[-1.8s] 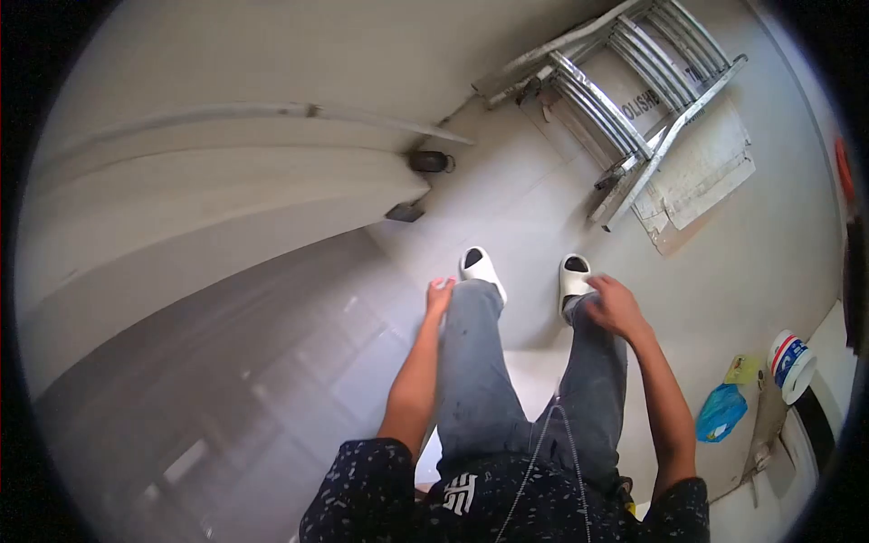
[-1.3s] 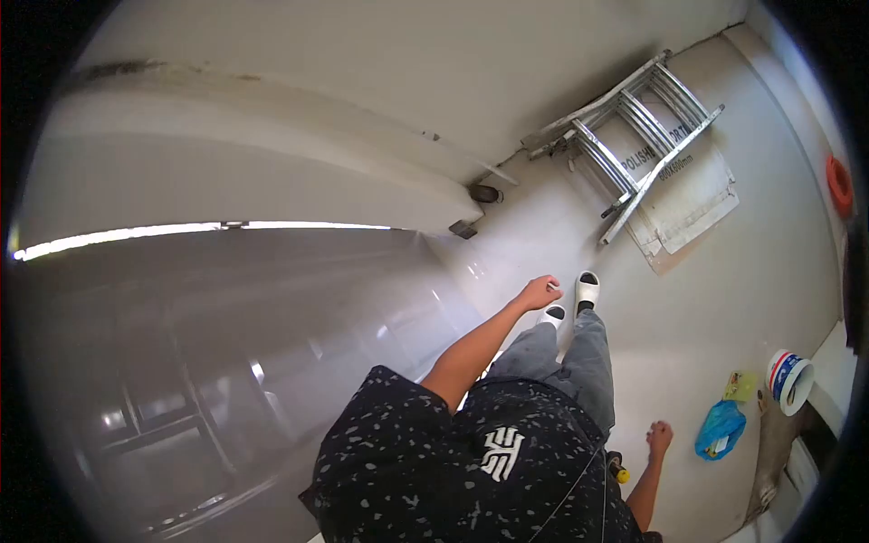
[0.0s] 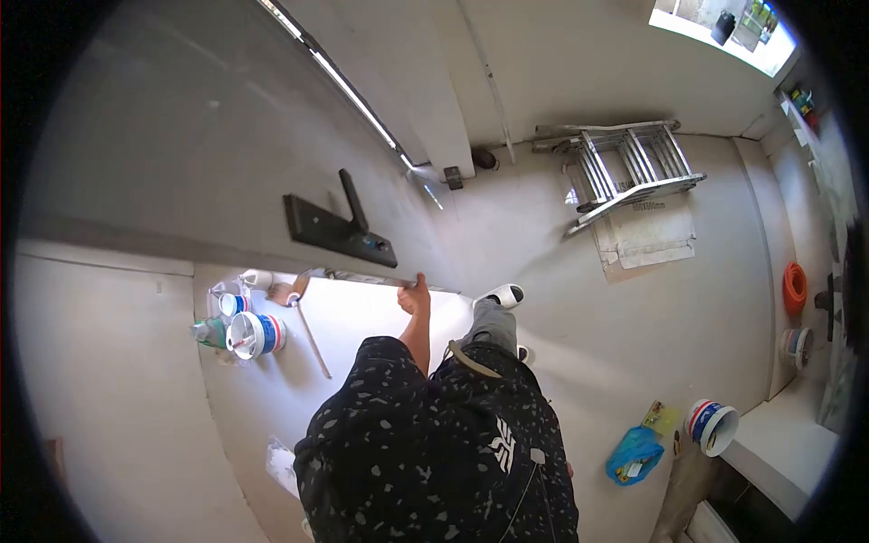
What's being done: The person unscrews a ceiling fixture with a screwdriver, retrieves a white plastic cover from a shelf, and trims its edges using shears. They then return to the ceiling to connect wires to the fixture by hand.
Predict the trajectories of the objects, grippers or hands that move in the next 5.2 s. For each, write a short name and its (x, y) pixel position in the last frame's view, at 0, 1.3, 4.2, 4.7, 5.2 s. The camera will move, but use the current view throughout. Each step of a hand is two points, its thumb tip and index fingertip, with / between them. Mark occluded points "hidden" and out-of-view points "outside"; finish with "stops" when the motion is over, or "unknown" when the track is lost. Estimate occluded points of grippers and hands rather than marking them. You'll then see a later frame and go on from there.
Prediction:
grey door with black handle: (238, 156) (337, 135) hidden hidden hidden
left hand: (421, 272)/(407, 282) (494, 248)/(463, 247) (589, 474)/(584, 470) unknown
right hand: (551, 457)/(554, 455) (490, 478)/(490, 477) outside unknown

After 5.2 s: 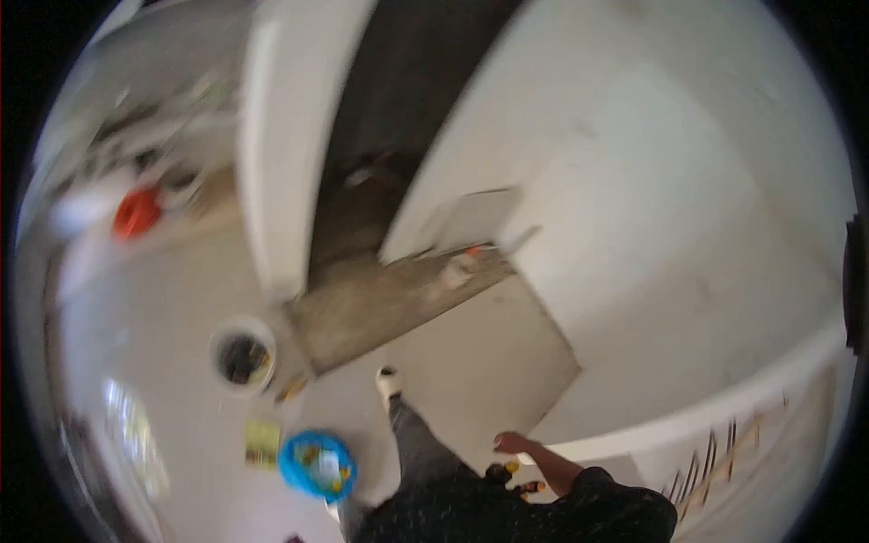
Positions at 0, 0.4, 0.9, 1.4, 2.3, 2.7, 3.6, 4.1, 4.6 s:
white plastic fixture cover: (326, 466) (326, 466) (326, 466) (326, 466) (322, 456) (312, 447) (349, 407) (346, 412) (349, 419)
left hand: (297, 529)/(301, 531) (375, 469)/(372, 478) (417, 408)/(406, 436) (370, 442)/(370, 466) (322, 447)/(318, 467) (310, 434)/(310, 462) (365, 417)/(330, 413) (364, 416)/(329, 411) (368, 415)/(333, 421)
right hand: (489, 439)/(492, 434) (424, 312)/(423, 310) (369, 352)/(365, 350) (255, 350)/(251, 346) (287, 414)/(285, 416) (290, 395)/(284, 397) (344, 399)/(338, 406) (270, 372)/(262, 370) (245, 345)/(246, 338)

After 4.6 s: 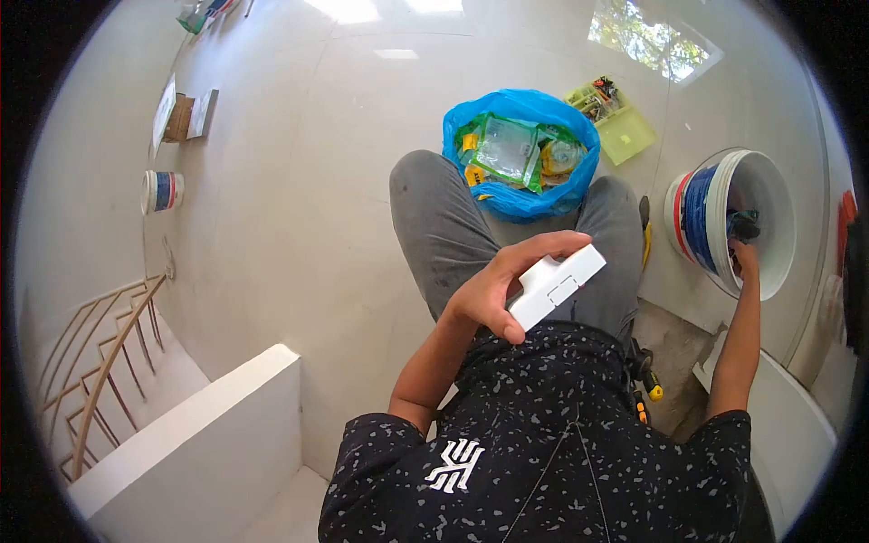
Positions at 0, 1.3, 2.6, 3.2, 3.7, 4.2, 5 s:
white plastic fixture cover: (554, 285) (516, 280) (436, 267) (438, 257) (436, 265) (446, 273) (448, 281)
yellow and black handled cutters: hidden (757, 314) (538, 321) (565, 298) (533, 324) stops
left hand: (512, 345)/(582, 241) (482, 345)/(543, 226) (438, 297)/(461, 225) (445, 288)/(460, 221) (442, 288)/(459, 230) (451, 295)/(472, 240) (454, 307)/(479, 251)
right hand: (728, 237)/(729, 248) (755, 380)/(764, 320) (546, 364)/(533, 344) (545, 338)/(565, 317) (543, 362)/(536, 352) (540, 360)/(522, 339) (545, 363)/(530, 348)

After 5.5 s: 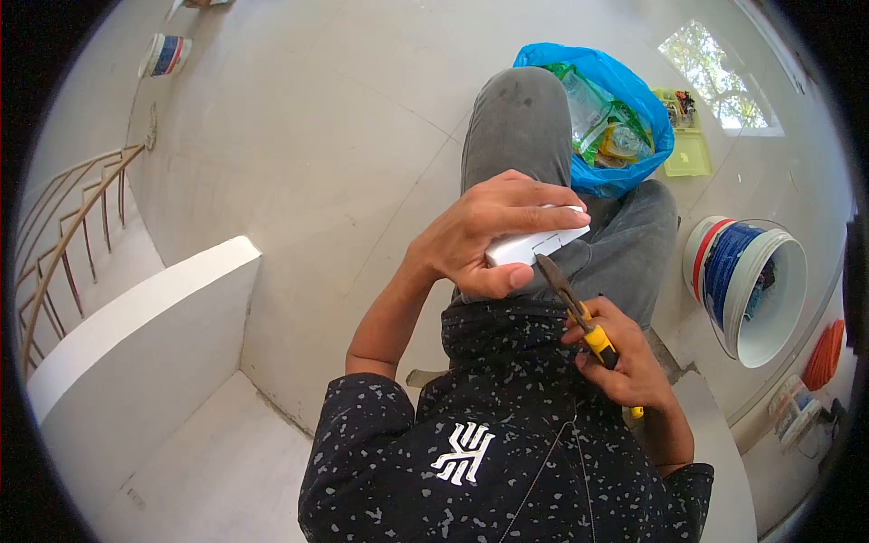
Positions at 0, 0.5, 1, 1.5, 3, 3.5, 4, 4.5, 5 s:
white plastic fixture cover: (536, 242) (536, 256) (538, 259) (539, 257) (540, 266) stops
yellow and black handled cutters: (580, 315) (576, 323) (572, 326) (578, 328) (576, 336) stops
left hand: (528, 278)/(579, 220) (528, 293)/(581, 240) (529, 295)/(585, 239) (535, 297)/(581, 239) (532, 306)/(584, 250) (535, 305)/(588, 253) (537, 313)/(589, 249) (533, 307)/(588, 254) (530, 307)/(587, 255)
right hand: (582, 360)/(574, 338) (567, 357)/(569, 322) (569, 350)/(570, 328) (577, 378)/(557, 341) (570, 379)/(565, 364) stops

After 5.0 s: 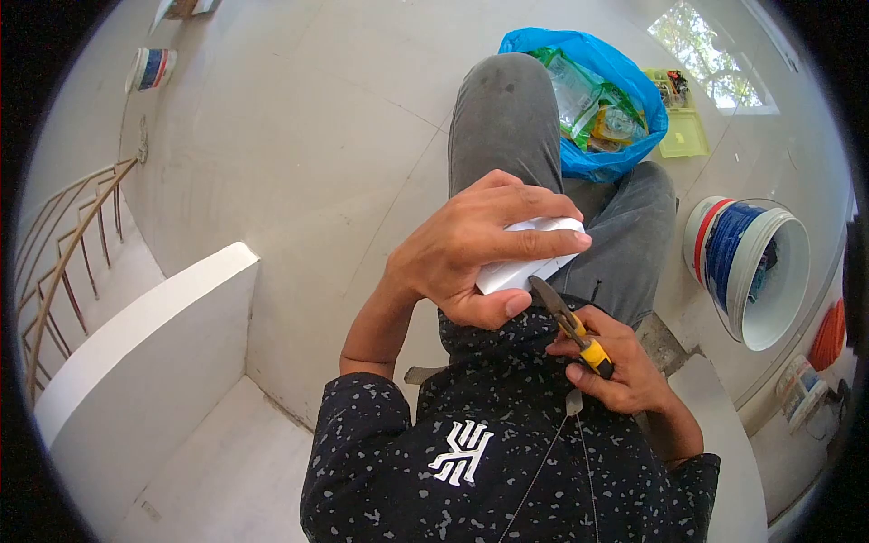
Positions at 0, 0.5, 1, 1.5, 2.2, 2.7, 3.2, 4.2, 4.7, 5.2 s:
white plastic fixture cover: (530, 259) (532, 262) (506, 252) (506, 253) (539, 293) (540, 295) (538, 287) (521, 285) stops
yellow and black handled cutters: (574, 330) (571, 328) (583, 299) (604, 345) (580, 341) (582, 344) (588, 339) (583, 339) stops
left hand: (520, 302)/(578, 245) (523, 300)/(579, 247) (489, 320)/(550, 208) (480, 353)/(545, 185) (484, 418)/(592, 244) (490, 419)/(595, 254) (500, 408)/(597, 243) (495, 395)/(583, 243) unknown
right hand: (568, 374)/(557, 354) (557, 365)/(568, 357) (574, 335)/(590, 300) (577, 396)/(588, 360) (581, 386)/(561, 353) (582, 384)/(573, 357) (586, 378)/(568, 359) (580, 378)/(558, 353) (578, 377)/(558, 353) (568, 378)/(557, 355)

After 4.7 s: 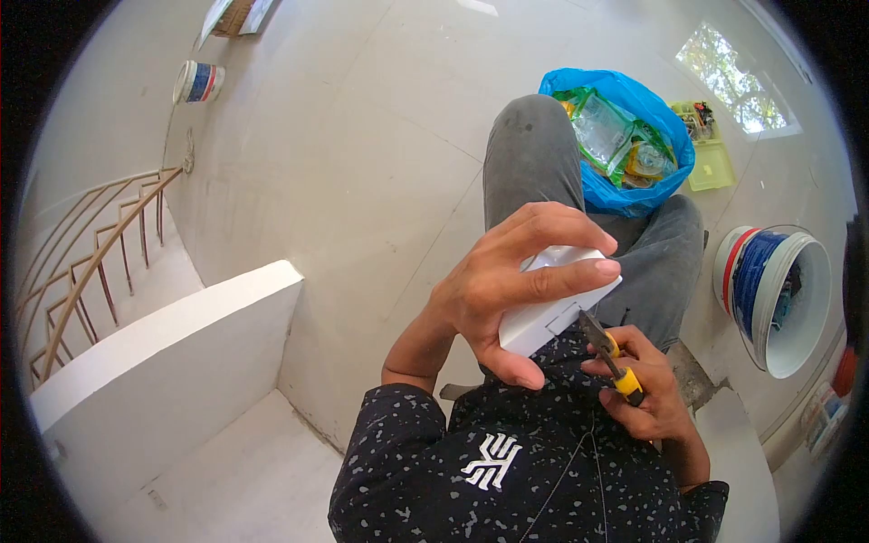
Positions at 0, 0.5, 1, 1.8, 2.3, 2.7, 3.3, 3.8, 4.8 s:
white plastic fixture cover: (558, 305) (556, 306) (556, 253) (560, 291) (563, 294) (569, 295) (574, 303) (577, 309) (579, 266)
yellow and black handled cutters: (611, 361) (609, 357) (610, 320) (624, 328) (610, 326) (612, 329) (617, 345) (613, 344) (619, 247)
right hand: (607, 397)/(589, 373) (597, 397)/(588, 376) (595, 373)/(596, 353) (597, 370)/(614, 353) (592, 358)/(591, 331) (599, 355)/(602, 337) (603, 381)/(590, 358) (598, 379)/(603, 365) (605, 276)/(615, 248)

